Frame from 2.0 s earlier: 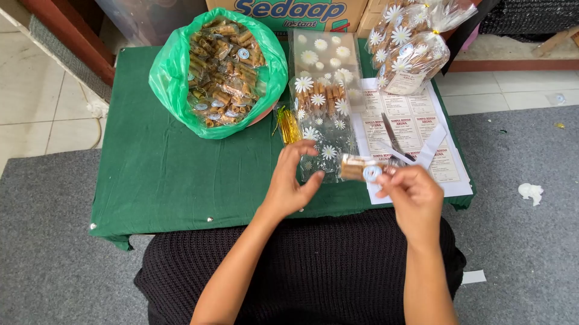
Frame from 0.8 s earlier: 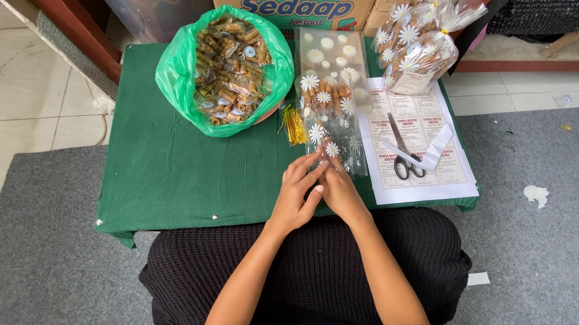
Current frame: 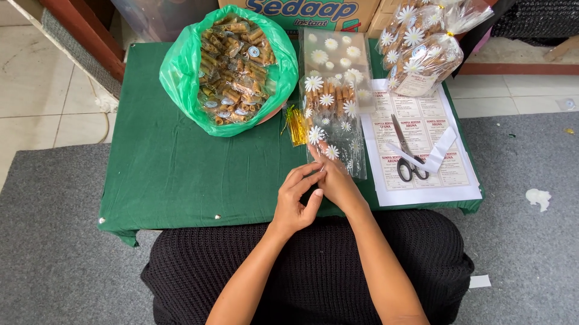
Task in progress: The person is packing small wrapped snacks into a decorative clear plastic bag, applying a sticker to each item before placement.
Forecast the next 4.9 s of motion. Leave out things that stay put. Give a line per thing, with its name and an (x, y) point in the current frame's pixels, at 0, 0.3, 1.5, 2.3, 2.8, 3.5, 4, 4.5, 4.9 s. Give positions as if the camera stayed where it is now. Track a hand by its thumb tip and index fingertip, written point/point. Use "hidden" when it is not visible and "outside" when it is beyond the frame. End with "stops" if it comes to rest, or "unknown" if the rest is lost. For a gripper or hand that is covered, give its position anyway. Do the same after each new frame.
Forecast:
small wrapped snack with sticker: (324, 144) (323, 143) (323, 138) (323, 132) (323, 123) (324, 118) hidden hidden hidden
left hand: (320, 189)/(327, 174) (319, 189)/(326, 186) (304, 171)/(319, 179) (289, 164)/(304, 176) (314, 147)/(307, 136) (315, 153)/(309, 141) (302, 146)/(306, 128) (303, 142)/(315, 128) (301, 140)/(316, 127)
right hand: (321, 174)/(308, 139) (311, 172)/(306, 153) (321, 156)/(310, 145) (313, 164)/(316, 139) (329, 145)/(331, 127) (316, 148)/(317, 131) (327, 151)/(319, 136) (326, 166)/(318, 148) (325, 173)/(322, 148)

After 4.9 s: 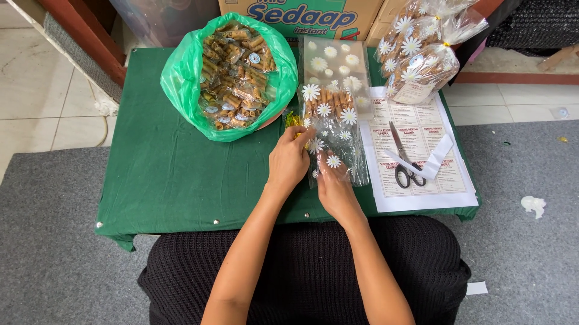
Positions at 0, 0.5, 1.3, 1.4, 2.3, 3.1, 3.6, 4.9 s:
small wrapped snack with sticker: hidden hidden hidden hidden (264, 60) (345, 158) (366, 190) (330, 159)
left hand: (299, 146)/(314, 133) (300, 140)/(310, 124) (231, 73)/(235, 75) (236, 72)/(236, 78) (260, 56)/(253, 56) (339, 146)/(337, 151) (359, 220)/(359, 210) (324, 179)/(322, 176)
right hand: (322, 178)/(320, 153) (331, 200)/(325, 184) (251, 55)/(244, 66) (243, 51)/(245, 68) (271, 48)/(268, 35) (352, 162)/(349, 170) (374, 202)/(372, 189) (327, 187)/(324, 161)

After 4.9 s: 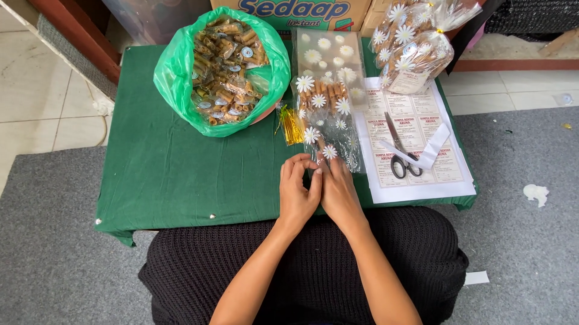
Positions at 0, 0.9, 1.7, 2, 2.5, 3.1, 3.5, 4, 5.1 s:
small wrapped snack with sticker: (322, 152) (318, 126) (311, 114) (305, 113) (305, 113) hidden hidden hidden hidden
left hand: (317, 171)/(315, 168) (298, 148)/(302, 133) (294, 152)/(295, 133) (293, 153)/(297, 134) (273, 141)/(278, 123) (267, 43)/(262, 43) (264, 46)/(262, 54) (259, 46)/(260, 58) (276, 96)/(268, 79)
right hand: (322, 180)/(318, 155) (310, 149)/(316, 126) (307, 156)/(322, 128) (313, 175)/(319, 147) (291, 147)/(294, 149) (246, 64)/(249, 51) (249, 68)/(259, 55) (254, 72)/(259, 59) (290, 80)/(288, 78)

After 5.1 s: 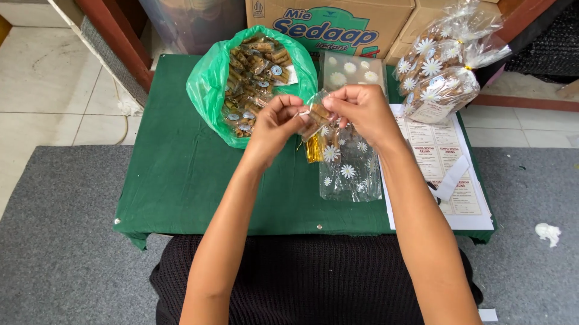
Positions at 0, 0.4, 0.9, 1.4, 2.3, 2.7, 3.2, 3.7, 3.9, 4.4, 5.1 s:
small wrapped snack with sticker: (317, 114) (351, 165) (375, 189) (369, 202) (350, 185) (349, 158) (343, 151) stops
left hand: (310, 117)/(303, 100) (343, 167)/(347, 149) (358, 191)/(367, 190) (355, 198)/(350, 178) (344, 209)/(348, 186) (343, 212)/(348, 186) (342, 210)/(346, 187) (339, 208)/(345, 186) (338, 208)/(345, 186) (338, 209)/(344, 187) (321, 209)/(335, 190)
right hand: (325, 103)/(323, 100) (362, 151)/(362, 146) (384, 186)/(371, 172) (374, 215)/(383, 202) (344, 218)/(350, 194) (334, 195)/(341, 166) (335, 187)/(341, 160) (335, 187)/(352, 148) (338, 184)/(350, 149) (335, 179)/(347, 147) (332, 220)/(333, 206)

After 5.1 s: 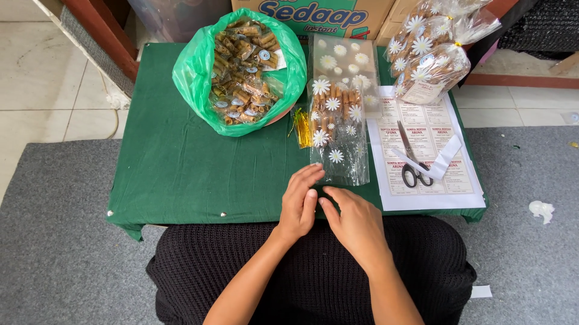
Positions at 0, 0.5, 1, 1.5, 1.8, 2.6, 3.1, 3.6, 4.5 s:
small wrapped snack with sticker: hidden hidden hidden hidden hidden hidden hidden (253, 39) (293, 76)
left hand: (311, 191)/(324, 172) (235, 98)/(236, 81) (214, 69)/(215, 63) (206, 58)/(201, 61) (212, 63)/(206, 65) (218, 55)/(208, 57) (218, 58)/(206, 57) (245, 24)/(248, 20) (285, 59)/(292, 57)
right hand: (324, 201)/(324, 188) (267, 104)/(265, 106) (227, 76)/(215, 68) (236, 82)/(227, 69) (238, 71)/(230, 64) (246, 67)/(235, 60) (242, 65)/(237, 67) (265, 49)/(259, 47) (297, 60)/(295, 52)

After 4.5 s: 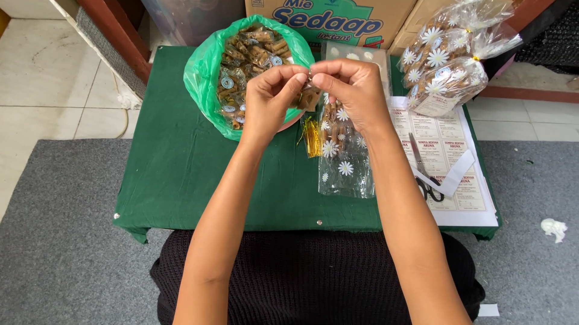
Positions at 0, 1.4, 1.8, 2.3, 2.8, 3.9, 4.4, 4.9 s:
small wrapped snack with sticker: (308, 94) (277, 104) hidden hidden hidden hidden hidden hidden
small wrapped snack with sticker: hidden hidden hidden hidden hidden (264, 65) (303, 102) (322, 170)
left hand: (301, 77)/(308, 74) (262, 102)/(273, 99) (243, 95)/(261, 82) (251, 105)/(267, 99) (254, 87)/(260, 84) (244, 72)/(249, 57) (288, 91)/(285, 80) (316, 155)/(318, 152)
right hand: (313, 78)/(311, 69) (289, 97)/(285, 95) (286, 93)/(285, 99) (267, 80)/(269, 85) (275, 83)/(266, 83) (295, 78)/(277, 71) (326, 117)/(319, 111) (334, 156)/(327, 150)

